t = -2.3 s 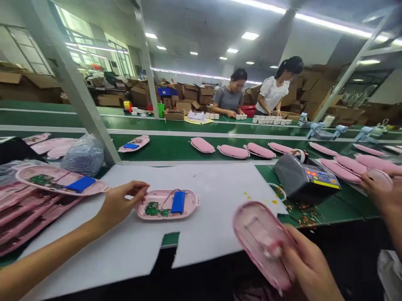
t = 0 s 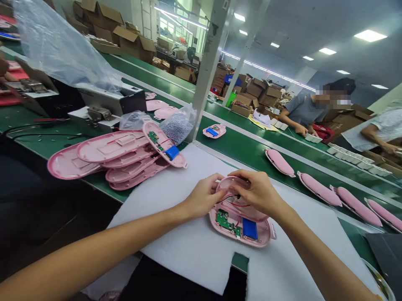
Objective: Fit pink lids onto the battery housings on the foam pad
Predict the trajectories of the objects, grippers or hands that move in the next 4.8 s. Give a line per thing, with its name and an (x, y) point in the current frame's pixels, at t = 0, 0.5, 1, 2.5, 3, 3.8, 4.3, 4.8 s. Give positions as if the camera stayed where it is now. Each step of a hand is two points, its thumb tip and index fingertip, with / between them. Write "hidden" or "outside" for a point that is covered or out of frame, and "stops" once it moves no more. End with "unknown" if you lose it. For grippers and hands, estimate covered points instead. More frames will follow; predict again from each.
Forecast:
pink lid with wired module: (237, 192) (231, 191) (224, 189) (232, 215) (232, 199) (232, 176) (232, 173) (231, 172)
pink housing with blue battery: (241, 226) (241, 226) (241, 226) (229, 227) (281, 169) stops
small piece of amber tape: hidden hidden outside hidden hidden hidden hidden (214, 182)
right hand: (231, 183)/(224, 177) outside outside (249, 234)/(245, 216) outside (238, 196)/(230, 199) (226, 194)/(226, 199) (215, 190)/(218, 196)

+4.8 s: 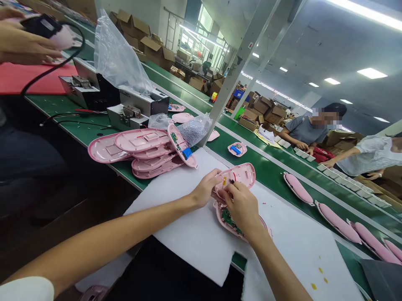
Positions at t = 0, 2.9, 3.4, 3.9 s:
pink lid with wired module: (236, 178) (288, 178) stops
pink lid with wired module: hidden hidden (282, 196) (270, 194)
pink housing with blue battery: hidden (249, 209) (245, 221) (245, 221)
left hand: (225, 178)/(226, 179) (264, 199)/(255, 197) (247, 193)/(246, 196) (245, 203)/(245, 205)

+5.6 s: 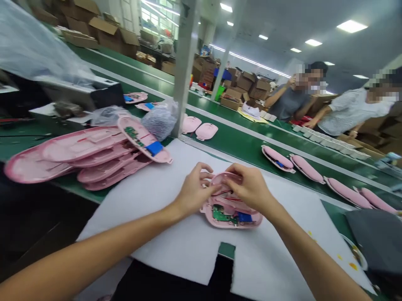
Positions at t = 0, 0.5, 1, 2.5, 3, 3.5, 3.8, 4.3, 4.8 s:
pink lid with wired module: (231, 191) hidden hidden hidden (281, 184) (248, 179) (237, 177) (233, 174) (234, 174)
right hand: (223, 178)/(223, 177) outside outside outside outside (228, 196)/(224, 199) (227, 189)/(222, 193) (226, 187)/(223, 193) (224, 193)/(225, 198)

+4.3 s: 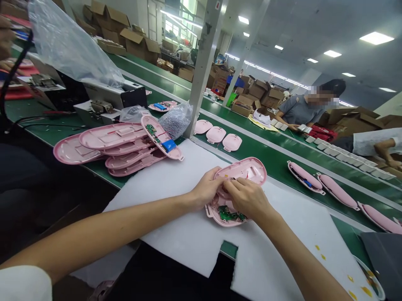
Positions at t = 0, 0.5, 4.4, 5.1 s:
pink lid with wired module: (241, 175) (242, 175) (290, 165) (290, 165)
pink lid with wired module: hidden hidden outside (258, 178)
pink housing with blue battery: hidden hidden (240, 200) (243, 218)
left hand: (230, 178)/(226, 179) (229, 176)/(227, 177) (245, 184)/(239, 181) (230, 185)/(234, 187)
right hand: (233, 186)/(230, 192) (231, 191)/(232, 196) outside (254, 189)/(263, 178)

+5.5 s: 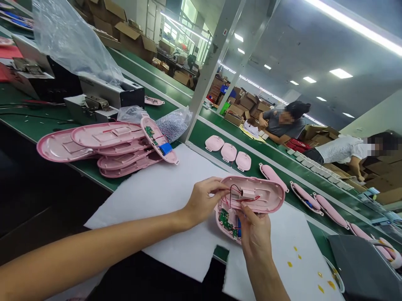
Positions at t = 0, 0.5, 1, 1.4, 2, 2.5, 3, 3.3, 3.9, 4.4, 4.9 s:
pink lid with wired module: (252, 194) (258, 199) (246, 198) (239, 197) (254, 199) (267, 200) (233, 198) (233, 195) (252, 195) (273, 195) (237, 183)
small piece of amber tape: hidden hidden hidden hidden hidden (398, 284) hidden hidden hidden (237, 185) (221, 183)
left hand: (229, 192)/(233, 192) (229, 192)/(232, 191) (234, 195)/(231, 184) (233, 192)/(232, 188) unknown
right hand: (245, 200)/(251, 191) (243, 203)/(253, 193) (252, 190)/(262, 177) (236, 189)/(238, 193) outside (398, 284)/(392, 285) (232, 190)/(233, 195) (233, 190)/(242, 189) outside (340, 242)/(334, 237) (227, 198)/(225, 202)

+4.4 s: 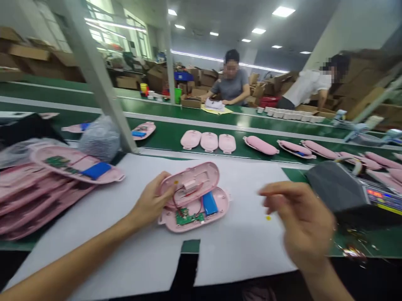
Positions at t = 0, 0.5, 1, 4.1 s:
pink lid with wired module: (190, 183) (153, 187) (159, 190) (201, 142)
small piece of amber tape: (176, 182) (154, 190) (158, 191) hidden
left hand: (177, 184)/(174, 186) (156, 189)/(158, 188) (156, 205)/(162, 191) (176, 203)/(183, 194)
right hand: (274, 197)/(268, 195) (163, 203)/(164, 208) (165, 200)/(183, 202) unknown

